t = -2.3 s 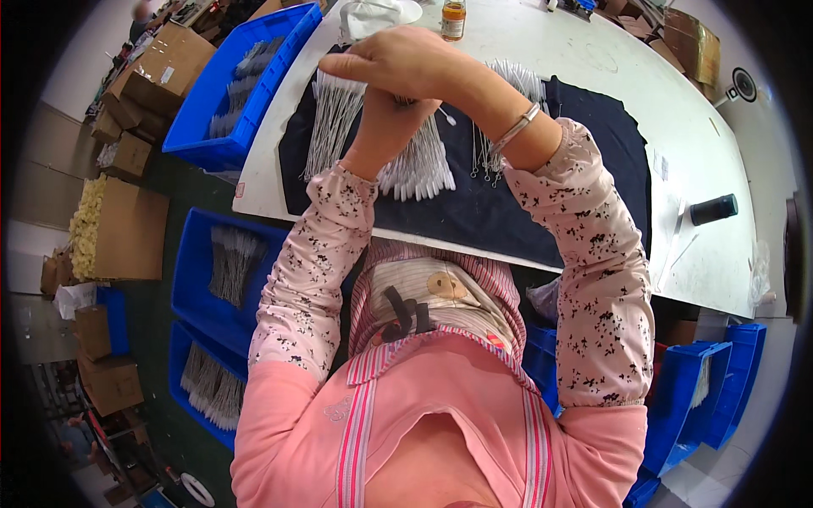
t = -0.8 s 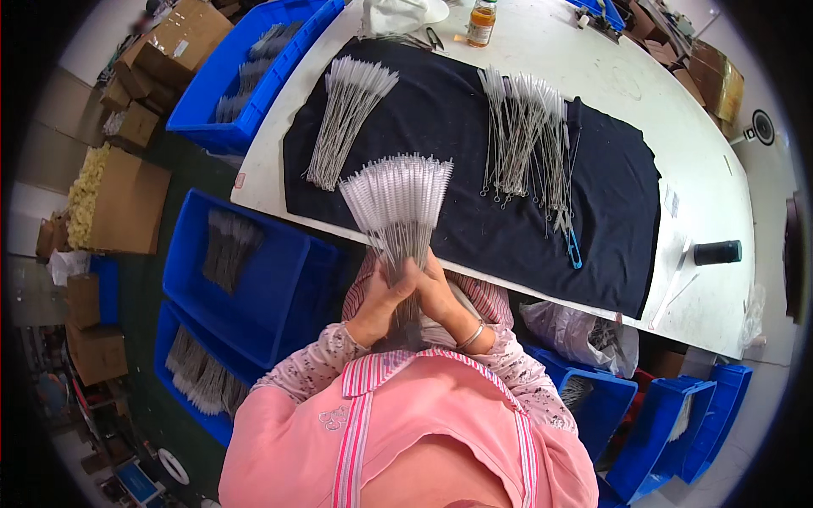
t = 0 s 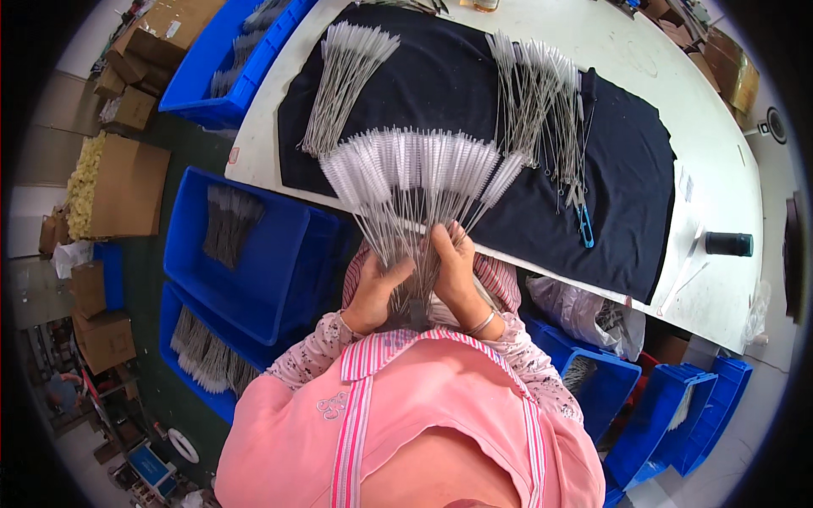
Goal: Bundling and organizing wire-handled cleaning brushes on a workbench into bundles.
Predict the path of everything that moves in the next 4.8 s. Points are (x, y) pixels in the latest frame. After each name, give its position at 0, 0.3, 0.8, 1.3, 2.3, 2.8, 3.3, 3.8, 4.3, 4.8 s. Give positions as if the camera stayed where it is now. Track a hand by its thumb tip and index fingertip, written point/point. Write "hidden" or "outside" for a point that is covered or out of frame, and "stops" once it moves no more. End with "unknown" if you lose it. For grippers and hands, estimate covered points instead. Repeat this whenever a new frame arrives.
bundle of white-bristled wire brushes: (413, 210) (409, 212) (410, 211) (408, 209) (401, 218) (408, 211) (392, 166) (320, 56) (338, 79) (330, 77)
bundle of white-bristled wire brushes: (343, 84) (343, 84) (343, 84) (343, 84) (343, 84) (343, 84) (343, 84) (343, 84) (340, 72) (327, 70)
left hand: (406, 259)/(411, 242) (407, 258)/(405, 246) (388, 252)/(409, 239) (383, 260)/(400, 235) (368, 261)/(390, 231) (430, 290)/(440, 249) (408, 240)/(406, 238) (322, 87)/(313, 91) (344, 98)/(331, 97) (332, 76)/(336, 82)
right hand: (437, 227)/(430, 226) (453, 221)/(433, 222) (457, 224)/(432, 217) (444, 237)/(434, 226) (434, 242)/(431, 221) (413, 254)/(407, 235) (408, 206)/(396, 189) (356, 102)/(356, 108) (350, 90)/(340, 102) (349, 79)/(338, 94)

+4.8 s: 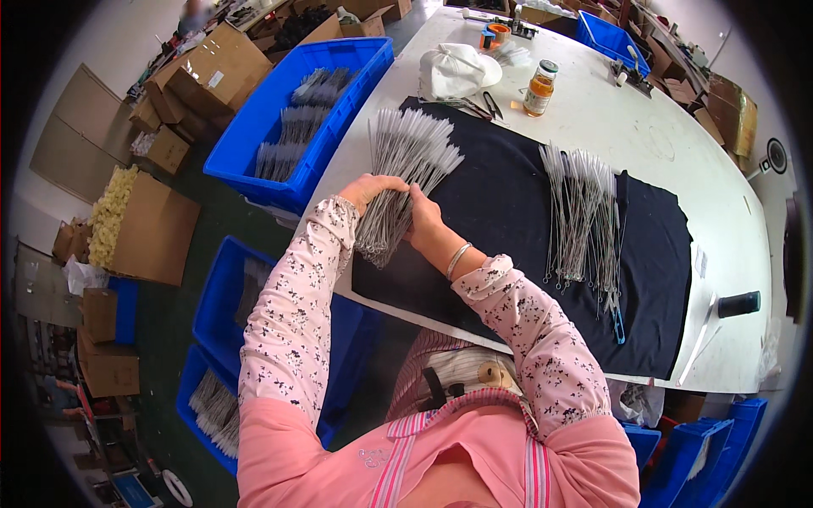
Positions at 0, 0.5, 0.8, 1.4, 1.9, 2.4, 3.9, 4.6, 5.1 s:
bundle of white-bristled wire brushes: (396, 180) (396, 177) (395, 170) (378, 192) (368, 326) (394, 265) (246, 345) (265, 352) (290, 323)
bundle of white-bristled wire brushes: (406, 183) (404, 180) (400, 170) (379, 199) (359, 346) (390, 270) (236, 356) (263, 352) (289, 322)
left hand: (403, 182)/(404, 188) (401, 187)/(401, 193) (392, 181)/(394, 189) (399, 217)/(388, 197) (469, 235)/(480, 225) (408, 184)/(441, 163) (276, 343)/(288, 312) (288, 384)/(267, 375) (288, 347)/(278, 330)
right hand: (413, 183)/(399, 195) (409, 185)/(395, 197) (410, 177)/(395, 202) (365, 238)/(395, 231) (447, 286)/(464, 239) (412, 153)/(427, 151) (334, 444)/(318, 412) (311, 278)/(290, 248) (317, 275)/(296, 249)

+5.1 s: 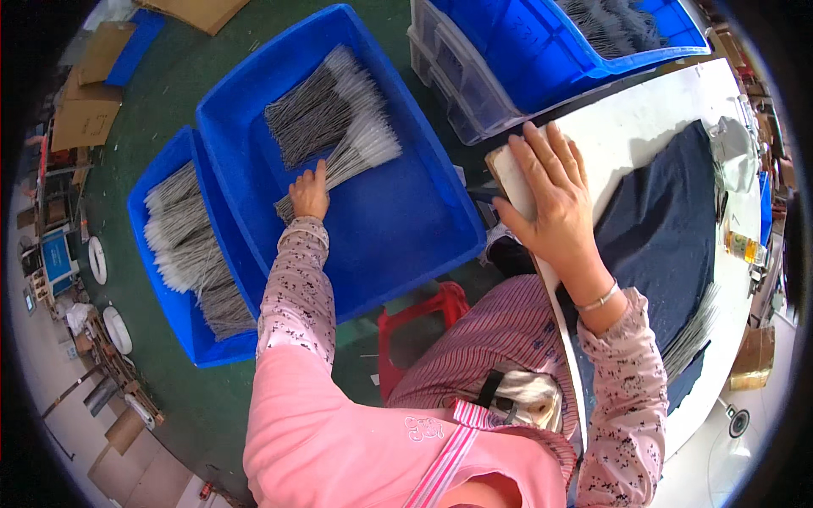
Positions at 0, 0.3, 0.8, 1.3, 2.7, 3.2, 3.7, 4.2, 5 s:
bundle of white-bristled wire brushes: (346, 163) (363, 162) (358, 170) stops
bundle of white-bristled wire brushes: (346, 163) (363, 162) (358, 170) stops
bunch of loop-handled wire brushes: (692, 333) (692, 333) (692, 333) (692, 333) (683, 341) (680, 330) (685, 321) (693, 327) (669, 353)
left hand: (319, 187)/(320, 160) (374, 179)/(351, 142) (384, 171)/(367, 149) (444, 228)/(419, 209) (656, 348)/(686, 314) (663, 321)/(672, 303) (660, 315)/(666, 289) (678, 315)/(676, 313) (664, 362)/(663, 360)
right hand: (508, 198)/(516, 139) (517, 201)/(524, 141) (522, 183)/(529, 130) (471, 182)/(471, 142) (670, 368)/(663, 371) (657, 353)/(661, 360) (661, 358)/(659, 354) (671, 357)/(668, 351) (649, 379)/(646, 383)

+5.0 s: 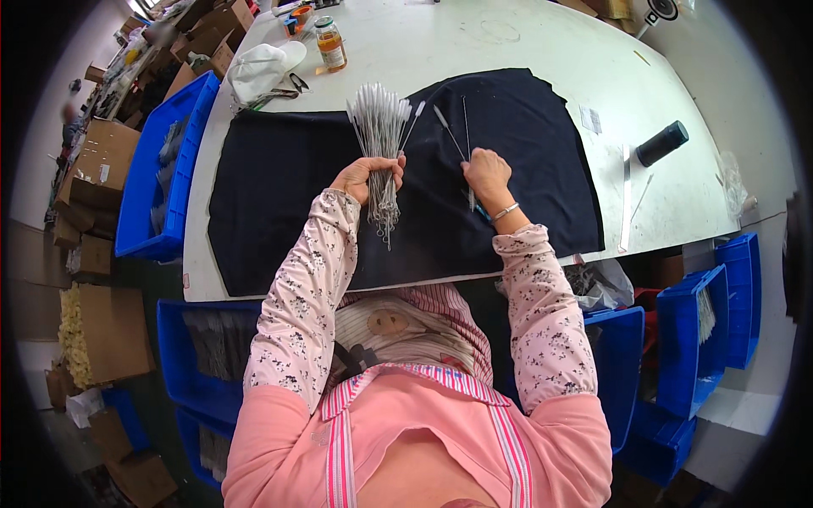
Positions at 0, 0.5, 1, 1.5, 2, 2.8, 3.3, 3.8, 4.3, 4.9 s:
bunch of loop-handled wire brushes: (381, 155) (337, 149) (346, 223) (339, 223) (358, 195) (340, 220) (308, 222) (292, 242) (228, 246) (224, 247)
single wire brush: (457, 147) (487, 120) (384, 189) (430, 209) (434, 198) (392, 166) (418, 83) hidden hidden hidden
left hand: (392, 160)/(402, 156) (354, 161)/(360, 146) (376, 237)/(378, 223) (368, 249)/(372, 224) (381, 255)/(378, 232) (377, 263)/(379, 239) (355, 265)/(350, 236) (333, 269)/(329, 251) (264, 274)/(254, 261) (244, 290)/(236, 278)
right hand: (462, 161)/(475, 162) (488, 130)/(492, 133) (393, 223)/(392, 226) (462, 231)/(455, 224) (426, 190)/(412, 193) (389, 166)/(381, 171) (406, 120)/(405, 113) (359, 160)/(363, 150) (420, 87)/(430, 99) (455, 87)/(465, 78)

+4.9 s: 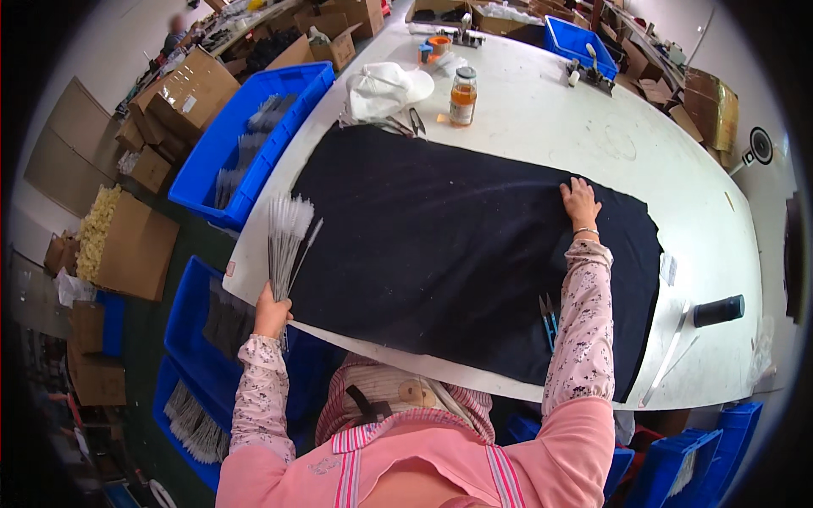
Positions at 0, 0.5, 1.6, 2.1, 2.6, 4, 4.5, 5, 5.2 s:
bunch of loop-handled wire brushes: (283, 257) (270, 256) (392, 359) (352, 287) (374, 294) (400, 308) (380, 332) (382, 340) (389, 342)
left hand: (287, 302)/(282, 285) (278, 295)/(274, 276) (366, 371)/(382, 394) (387, 302)/(390, 277) (439, 273)/(440, 239) (415, 402)/(425, 403) (405, 406)/(409, 377) (379, 399)/(405, 370) (371, 400)/(405, 373)
right hand: (562, 185)/(573, 178) (611, 297)/(633, 287) (379, 358)/(372, 341) (364, 308)/(354, 262) (317, 254)/(310, 216) (393, 310)/(389, 321) (368, 368)/(368, 351) (414, 353)/(410, 346) (410, 362)/(409, 354)

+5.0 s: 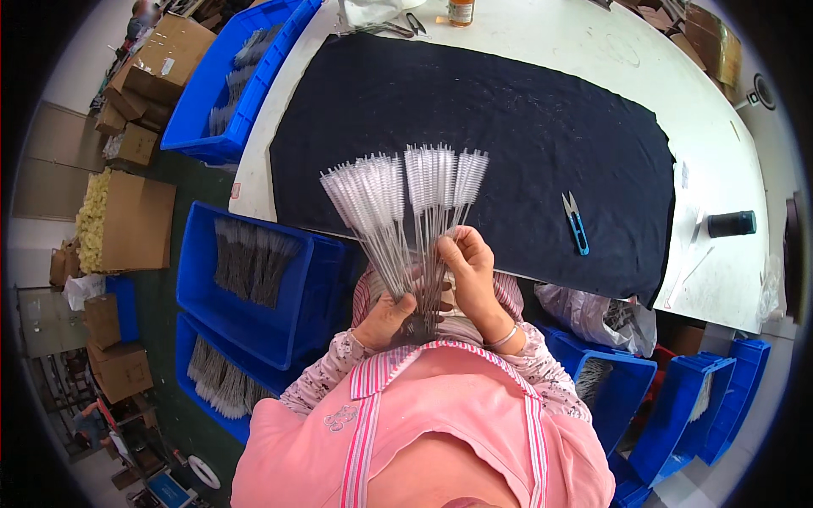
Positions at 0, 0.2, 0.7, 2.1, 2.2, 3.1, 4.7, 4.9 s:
bunch of loop-handled wire brushes: (409, 231) (417, 230) (426, 232) (423, 235) (422, 234) (399, 238) stops
left hand: (413, 295)/(434, 266) (404, 297)/(434, 270) (420, 287)/(433, 271) (402, 272)/(433, 271) unknown
right hand: (445, 239)/(440, 234) (443, 247)/(440, 242) (437, 251)/(441, 231) (454, 244)/(435, 229) (452, 241)/(438, 231) (439, 232)/(427, 242) (442, 229)/(421, 225) (431, 248)/(421, 238)

